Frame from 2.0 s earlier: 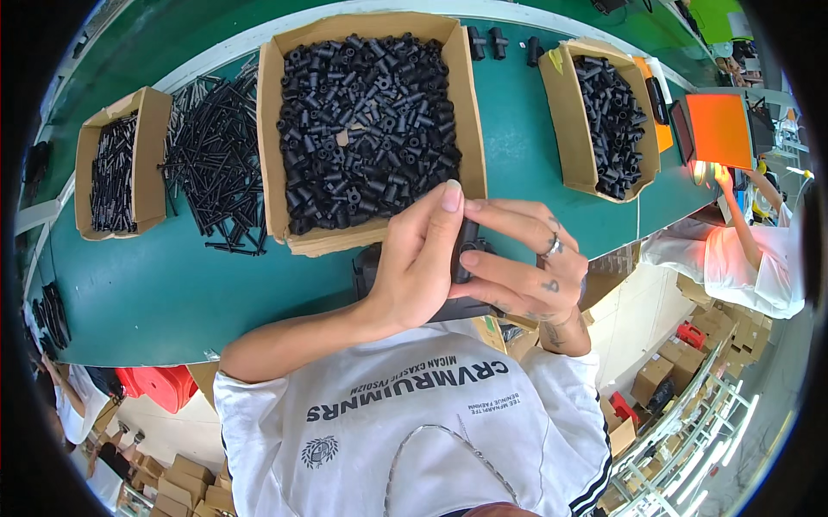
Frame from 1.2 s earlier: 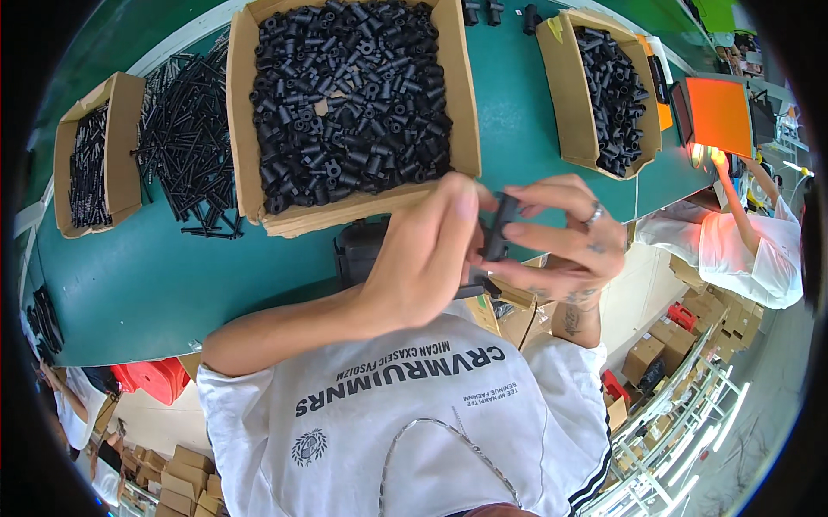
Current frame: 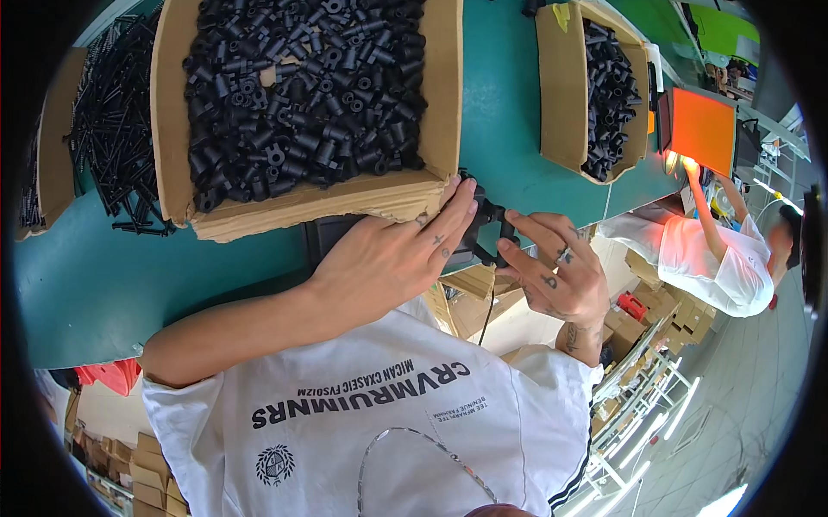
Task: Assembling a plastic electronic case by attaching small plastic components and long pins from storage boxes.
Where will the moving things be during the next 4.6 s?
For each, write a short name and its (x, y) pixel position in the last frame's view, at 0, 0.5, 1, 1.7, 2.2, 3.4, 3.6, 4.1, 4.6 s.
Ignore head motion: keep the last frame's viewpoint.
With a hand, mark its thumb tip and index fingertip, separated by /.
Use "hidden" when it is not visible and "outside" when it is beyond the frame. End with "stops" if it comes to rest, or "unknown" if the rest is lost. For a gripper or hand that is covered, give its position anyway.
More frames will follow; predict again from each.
black plastic case: (388, 235) (387, 236) (390, 236) (393, 238) (391, 237) (390, 238) (390, 239) (391, 234) (470, 314)
black T-shaped hinge connector: (506, 239) (501, 238) (505, 238) (497, 234) (495, 231) (500, 231) (499, 231) (495, 229) (576, 320)
left hand: (415, 250)/(456, 207) (413, 251)/(453, 213) (417, 253)/(453, 214) (418, 250)/(456, 211) (418, 247)/(453, 210) (424, 248)/(455, 209) (418, 248)/(458, 210) (424, 247)/(462, 204) (487, 362)/(532, 316)
right hand: (505, 279)/(504, 244) (498, 275)/(509, 238) (496, 272)/(517, 242) (510, 252)/(507, 237) (504, 250)/(503, 237) (498, 242)/(509, 235) (499, 237)/(506, 234) (499, 251)/(502, 229) (552, 327)/(579, 285)

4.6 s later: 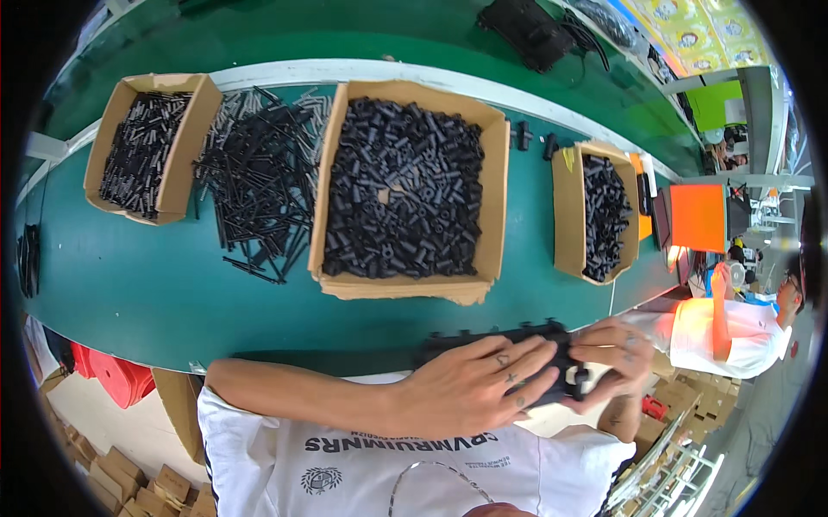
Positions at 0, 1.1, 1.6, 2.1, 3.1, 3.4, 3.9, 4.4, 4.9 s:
black plastic socket piece: hidden hidden hidden hidden (415, 170) (431, 160) (425, 155) (400, 158) (412, 157)
black plastic peg piece: hidden hidden hidden hidden hidden hidden hidden (531, 186) (436, 159)
left hand: (513, 404)/(544, 364) (438, 305)/(450, 272) (417, 272)/(439, 238) (425, 237)/(429, 230) (411, 149)/(423, 150) (420, 149)/(443, 144) (410, 134)/(427, 146) (393, 118)/(426, 145) (407, 128)/(424, 132)
right hand: (562, 386)/(578, 348) outside (550, 119)/(547, 115) (581, 208)/(590, 192) (589, 193)/(594, 183) (582, 211)/(588, 197) (588, 209)/(596, 205) (532, 199)/(544, 173) (438, 174)/(442, 152)

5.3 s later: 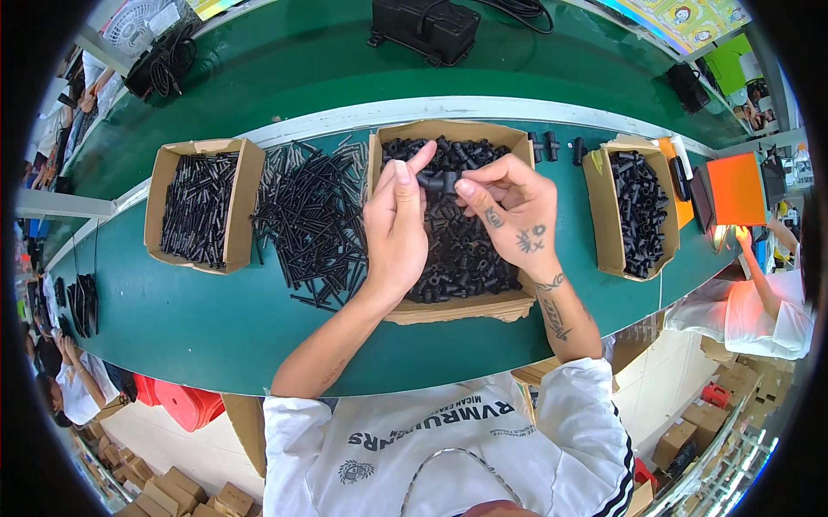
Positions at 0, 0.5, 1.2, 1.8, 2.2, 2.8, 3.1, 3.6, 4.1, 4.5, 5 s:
black plastic case with green HME logo: hidden (633, 56) (633, 56) (633, 56) (633, 56) (633, 56) (633, 56) (633, 56) (613, 58) (605, 59) (659, 231)
black plastic socket piece: (432, 182) (447, 174) (428, 146) (449, 164) (466, 182) (459, 184) (473, 186) (551, 101) (614, 136) (663, 171) (713, 220)
black plastic peg piece: (453, 182) (468, 174) (456, 193) (477, 195) (495, 182) (479, 181) (483, 177) (558, 95) (619, 128) (665, 161) (713, 207)
left hand: (413, 165)/(430, 149) (444, 179)/(441, 141) (410, 152)/(430, 154) (433, 174)/(445, 169) (460, 198)/(458, 178) (449, 198)/(447, 172) (455, 208)/(462, 185) (480, 233)/(479, 207) (482, 275)/(490, 259) (486, 261)/(495, 248) (595, 336)/(598, 259)
right hand: (460, 186)/(465, 179) (476, 175)/(481, 172) (451, 206)/(464, 190) (463, 213)/(475, 181) (489, 199)/(505, 172) (473, 204)/(478, 169) (458, 224)/(477, 155) (542, 115)/(560, 68) (567, 50)/(580, 28) (596, 32)/(612, 28) (705, 239)/(711, 196)

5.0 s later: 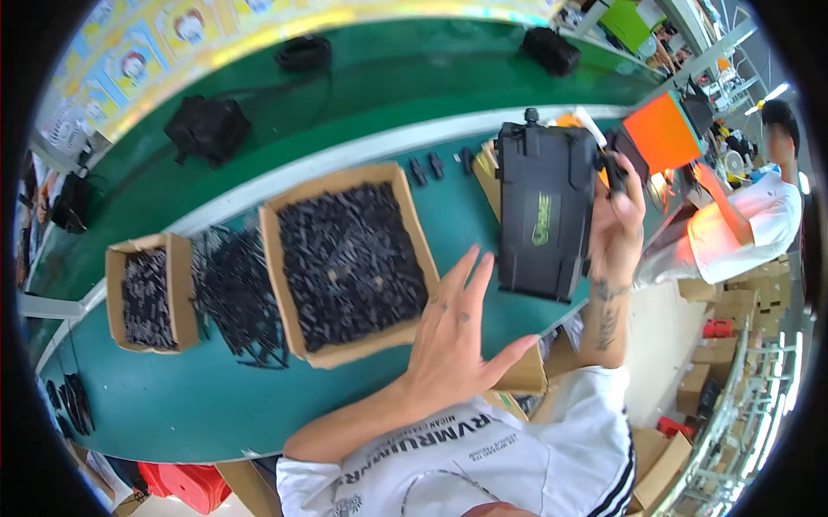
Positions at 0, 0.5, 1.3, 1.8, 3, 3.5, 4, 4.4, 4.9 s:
black plastic case with green HME logo: (545, 211) (503, 329) (455, 337) (456, 335) (473, 359) (476, 357) (477, 356) (476, 373) (473, 362)
black plastic socket piece: (615, 174) (583, 299) (516, 322) (517, 305) (468, 320) hidden hidden hidden hidden
black plastic peg piece: (611, 162) (579, 286) (511, 312) (514, 302) (460, 319) hidden hidden hidden hidden
left hand: (519, 333)/(484, 260) (484, 394)/(451, 318) (425, 391)/(445, 338) (420, 401)/(448, 350) (436, 407)/(466, 364) (423, 407)/(452, 368) (419, 402)/(446, 371) (417, 412)/(438, 395) (413, 402)/(441, 382)
right hand: (608, 198)/(608, 152) (572, 334)/(585, 276) (530, 344)/(522, 319) (535, 318)/(526, 308) (465, 326)/(461, 309) (554, 314)/(546, 317) (558, 341)/(556, 341) (528, 358)/(539, 353) (536, 348)/(540, 354)

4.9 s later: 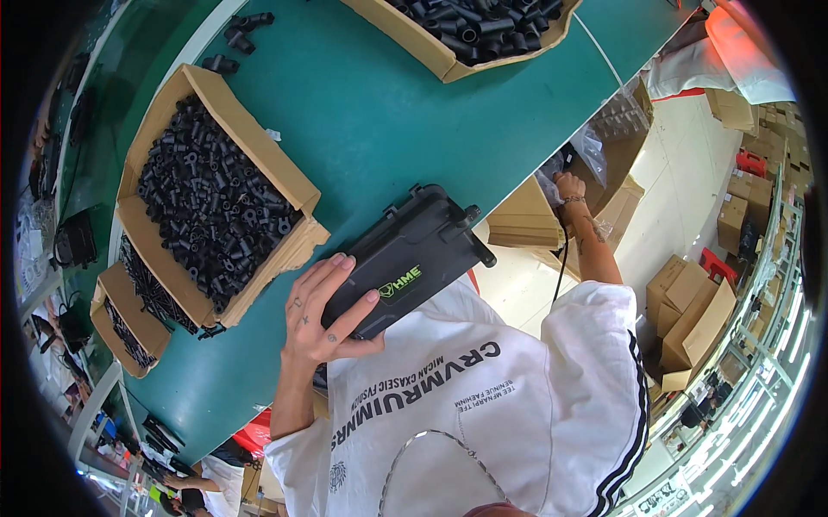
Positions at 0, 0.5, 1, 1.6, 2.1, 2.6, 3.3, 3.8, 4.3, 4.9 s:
black plastic case with green HME logo: (399, 265) (399, 261) (397, 257) (379, 225) (362, 235) stops
black plastic socket piece: hidden hidden hidden hidden hidden hidden (134, 133) (171, 126) (199, 155) (177, 155)
left hand: (369, 314)/(377, 294) (370, 311)/(377, 283) (372, 310)/(379, 279) (376, 287)/(360, 252) (345, 323)/(336, 321) (183, 221)/(162, 194) (147, 195)/(125, 179) (141, 193)/(117, 178) (179, 190)/(126, 189) (202, 177)/(156, 161)
right hand: (551, 176)/(559, 182) (553, 178)/(554, 179) (546, 175)/(550, 175) (608, 126)/(608, 128) outside (190, 206)/(165, 200) (133, 167)/(129, 148) (174, 171)/(175, 158) (219, 168)/(172, 167) (200, 183)/(168, 151)

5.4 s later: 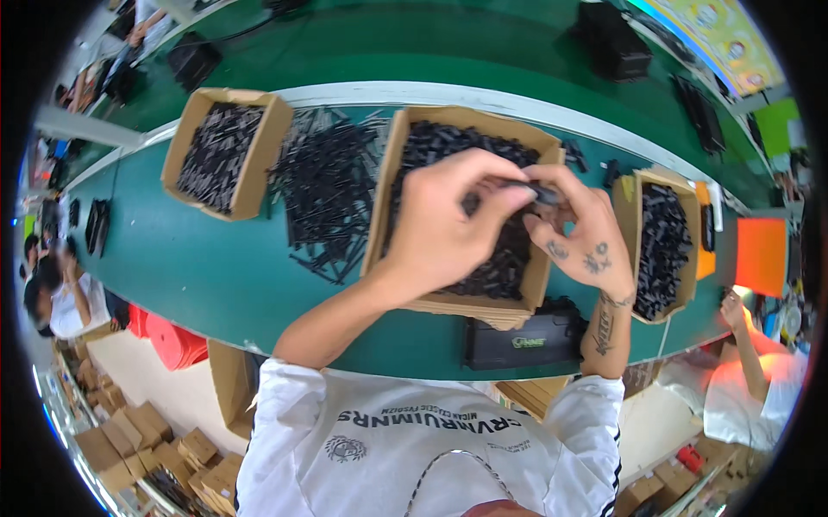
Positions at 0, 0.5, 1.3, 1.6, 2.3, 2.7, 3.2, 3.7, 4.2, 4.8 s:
black plastic socket piece: (541, 195) (531, 186) (531, 206) (533, 207) (536, 217) (538, 208) (534, 208) (538, 273) (577, 353) (552, 386)
black plastic peg piece: hidden (566, 177) (567, 214) (558, 212) (560, 225) (564, 216) (557, 215) (559, 292) (568, 376) (541, 403)
left hand: (519, 197)/(518, 181) (511, 171)/(517, 169) (512, 183)/(524, 212) (511, 183)/(518, 210) (516, 195)/(529, 215) (529, 219)/(531, 196) (521, 221)/(522, 193) (530, 282)/(522, 234) (577, 314)/(570, 338) (559, 357)/(549, 380)
right hand: (532, 220)/(526, 182) (570, 190)/(574, 168) (551, 238)/(576, 213) (550, 232)/(570, 212) (547, 240)/(557, 190) (558, 229)/(564, 204) (548, 225)/(559, 203) (544, 334)/(559, 265) (533, 406)/(585, 348) (528, 414)/(549, 393)

